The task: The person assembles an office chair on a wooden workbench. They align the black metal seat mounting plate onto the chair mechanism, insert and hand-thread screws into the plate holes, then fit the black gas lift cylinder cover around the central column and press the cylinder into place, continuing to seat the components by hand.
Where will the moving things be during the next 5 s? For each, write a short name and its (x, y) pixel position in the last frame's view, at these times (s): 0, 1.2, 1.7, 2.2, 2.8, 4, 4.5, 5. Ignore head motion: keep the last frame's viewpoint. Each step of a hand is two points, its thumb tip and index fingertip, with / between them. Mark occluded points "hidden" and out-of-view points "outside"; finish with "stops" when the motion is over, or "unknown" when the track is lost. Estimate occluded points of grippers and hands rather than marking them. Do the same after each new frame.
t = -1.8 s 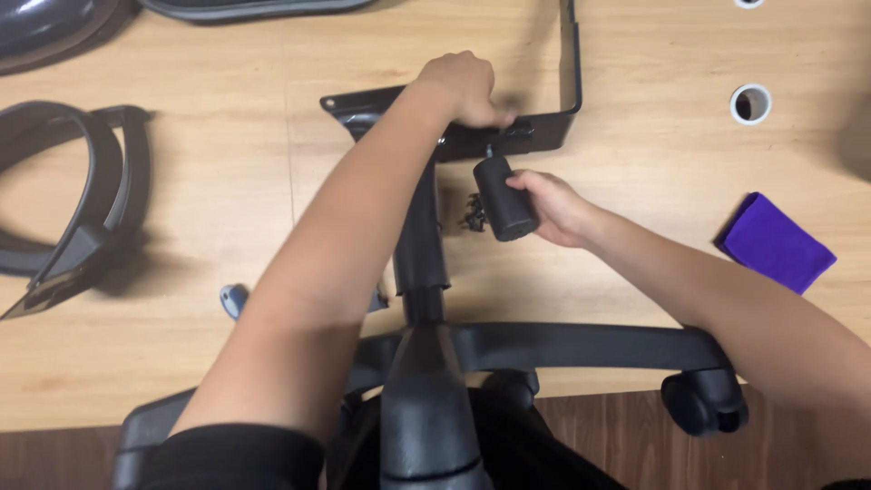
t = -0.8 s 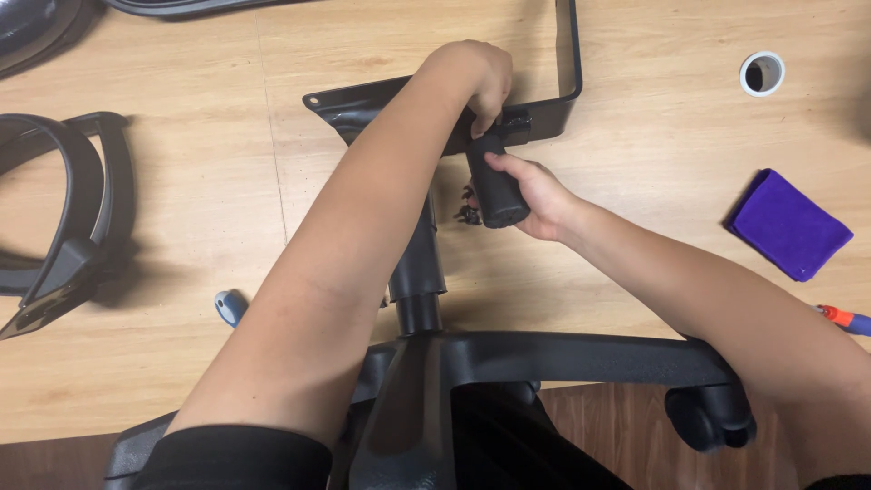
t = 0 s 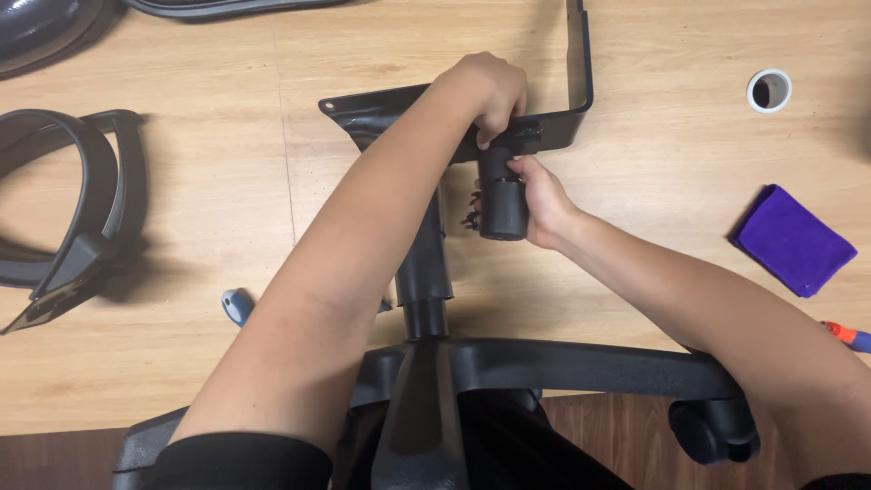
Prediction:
left hand: (472, 145)/(506, 124) (479, 137)/(491, 129) (482, 137)/(492, 128) (481, 140)/(493, 127) (479, 143)/(489, 130) (480, 143)/(496, 128) (482, 151)/(493, 132) (483, 137)/(513, 98)
right hand: (511, 159)/(482, 173) (508, 182)/(489, 194) (511, 183)/(481, 196) (511, 188)/(486, 195) (518, 190)/(487, 201) (520, 172)/(484, 193) (498, 159)/(472, 184) (513, 141)/(496, 134)

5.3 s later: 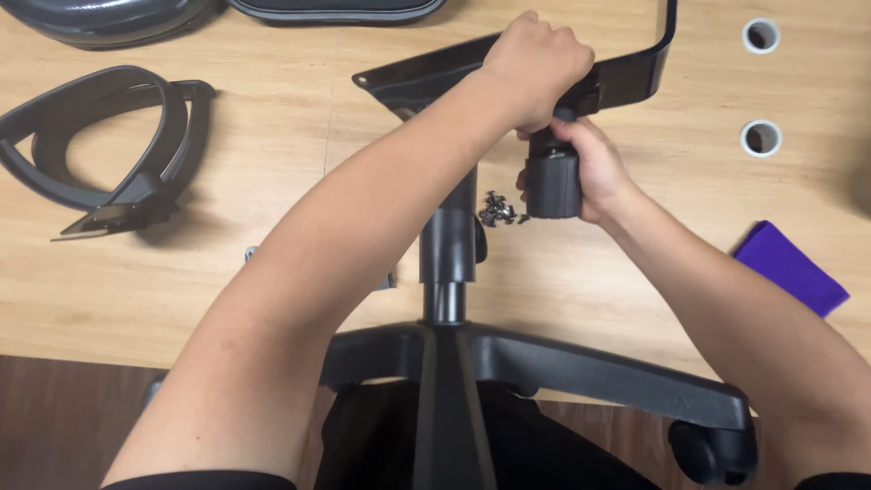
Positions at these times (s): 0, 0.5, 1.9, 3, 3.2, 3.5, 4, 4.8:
black cylindrical tension knob: (553, 184) (700, 135) (619, 158) (609, 288) (607, 314) (677, 377) (777, 417) (758, 395)
wheeled chair base with seat plate and bracket: (448, 238) (517, 212) (527, 59) (567, 160) (574, 155) (586, 211) (674, 222) (666, 208)
left hand: (520, 127)/(556, 83) outside (729, 89)/(781, 59) (624, 295)/(708, 270) (643, 328)/(747, 310) (679, 331)/(843, 302) (784, 378)/(808, 291) (784, 432)/(807, 320)
right hand: (560, 116)/(540, 120) (762, 9)/outside (618, 102)/(657, 55) (600, 264)/(623, 221) (615, 276)/(651, 223) (658, 316)/(729, 249) (766, 348)/(830, 314) (753, 357)/outside

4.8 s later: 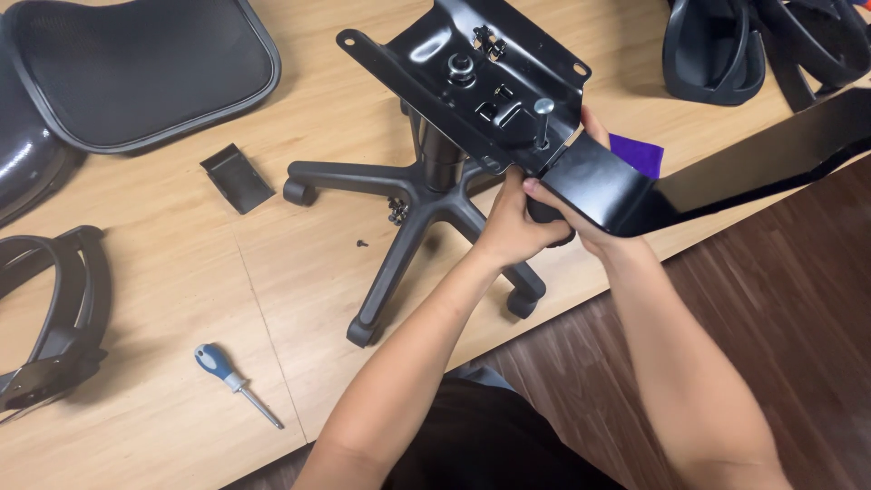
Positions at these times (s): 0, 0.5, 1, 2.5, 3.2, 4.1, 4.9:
black cylindrical tension knob: (548, 215) (511, 192) (489, 171) (494, 192) (485, 179) (485, 183) (464, 168)
wheeled chair base with seat plate and bracket: (444, 143) (421, 144) (406, 144) (412, 160) (402, 148) (406, 148) (396, 138)
left hand: (569, 224)/(540, 165) (531, 209)/(498, 149) (505, 197)/(472, 137) (516, 207)/(503, 172) (509, 201)/(483, 150) (498, 205)/(484, 154) (487, 185)/(469, 138)
right hand: (527, 191)/(576, 115) (508, 178)/(535, 134) (502, 176)/(517, 128) (520, 177)/(541, 143) (515, 158)/(533, 125) stops

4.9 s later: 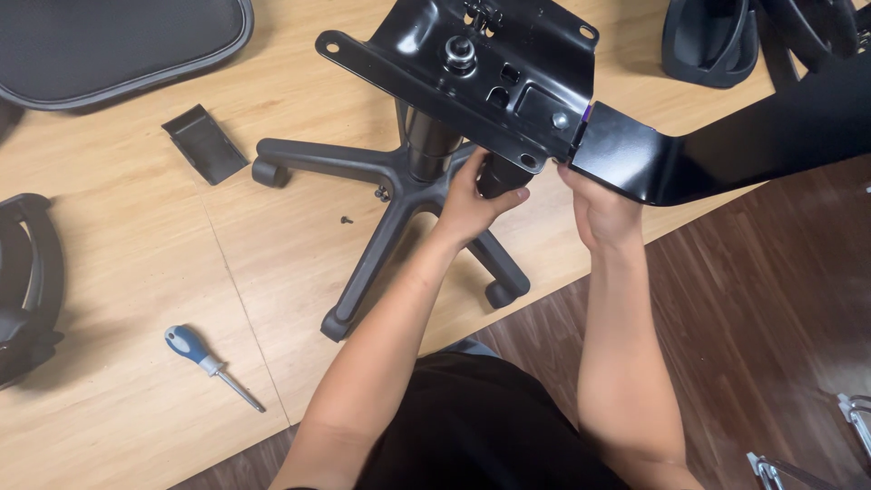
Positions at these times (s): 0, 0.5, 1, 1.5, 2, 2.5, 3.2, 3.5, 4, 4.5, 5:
black cylindrical tension knob: (502, 176) (507, 175) (519, 166) (526, 164) (517, 161) (515, 160) (522, 160) (522, 163) (516, 161) (521, 174) (517, 172)
left hand: (527, 195)/(508, 144) (532, 191)/(509, 140) (551, 179)/(532, 133) (560, 178)/(546, 153) (552, 171)/(538, 146) (552, 170)/(534, 144) (553, 178)/(536, 139) (546, 183)/(529, 133) (537, 161)/(526, 130) (521, 150)/(526, 135) (514, 152)/(518, 134)
right hand: (562, 174)/(585, 132) (588, 152)/(601, 127) (646, 151)/(650, 134) (622, 165)/(627, 165) (564, 212)/(589, 175) (587, 174)/(570, 90) (603, 163)/(560, 89) (606, 161)/(563, 88) (607, 162)/(562, 90) (611, 168)/(565, 95) (609, 171)/(558, 98)

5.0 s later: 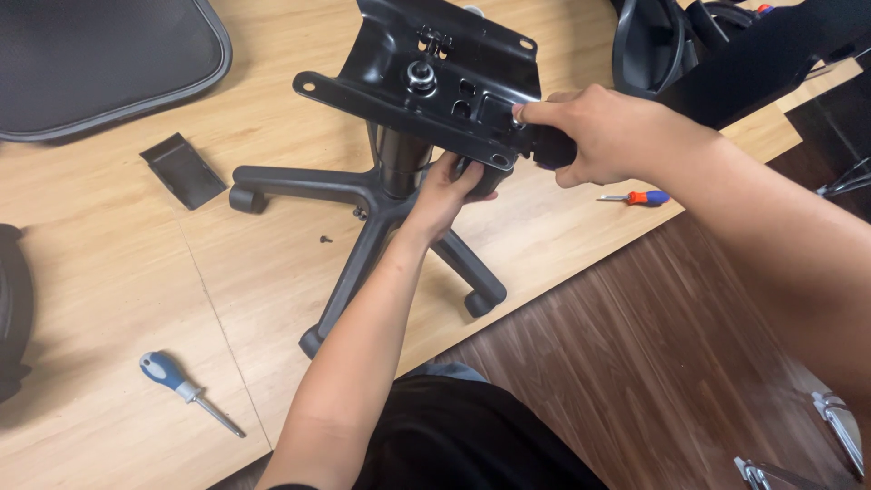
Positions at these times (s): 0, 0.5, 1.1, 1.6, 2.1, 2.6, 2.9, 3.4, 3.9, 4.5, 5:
black cylindrical tension knob: (483, 178) (485, 181) (492, 192) (490, 198) (484, 197) (475, 196) (479, 200) (487, 207) (473, 202) (475, 209) (470, 216)
wheeled chair base with seat plate and bracket: (403, 157) (403, 165) (399, 171) (398, 177) (395, 175) (395, 179) (393, 183) (390, 188) stops
left hand: (480, 159)/(484, 141) (507, 197)/(486, 153) (515, 212)/(484, 160) (508, 214)/(479, 176) (479, 216)/(469, 176) (447, 192)/(461, 178) (452, 186)/(474, 177) (465, 181)/(496, 205) (450, 185)/(469, 173) (457, 200)/(468, 183) (451, 201)/(476, 190)
right hand: (568, 178)/(520, 110) (565, 182)/(519, 116) (558, 186)/(510, 124) (553, 190)/(505, 125) (552, 186)/(504, 122) (549, 189)/(499, 128) (550, 192)/(499, 132) (546, 195)/(493, 137) stops

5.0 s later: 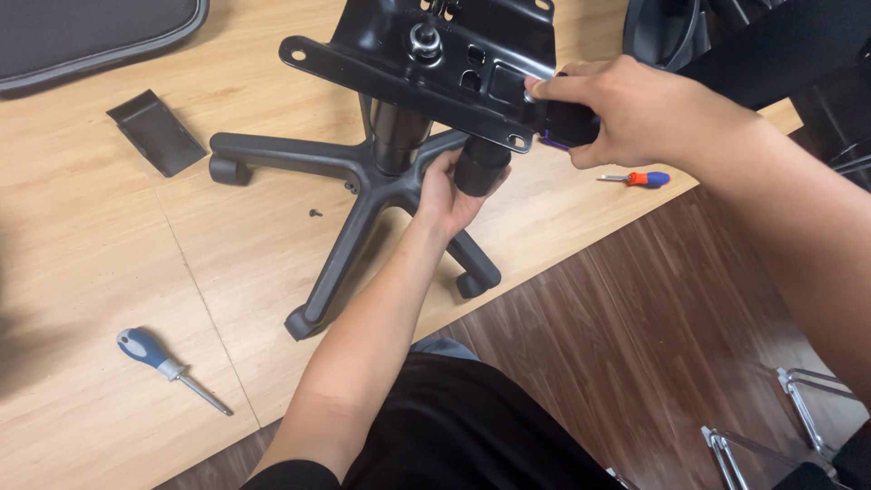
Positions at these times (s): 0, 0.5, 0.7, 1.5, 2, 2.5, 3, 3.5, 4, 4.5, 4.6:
left hand: (462, 148)/(491, 139) (469, 127)/(493, 127) (475, 120)/(502, 123) (466, 125)/(493, 125) (464, 126)/(493, 122) (471, 131)/(499, 121) (459, 127)/(490, 120) (463, 126)/(498, 130) (468, 141)/(500, 145) (513, 180)/(499, 129) (522, 177)/(505, 125)

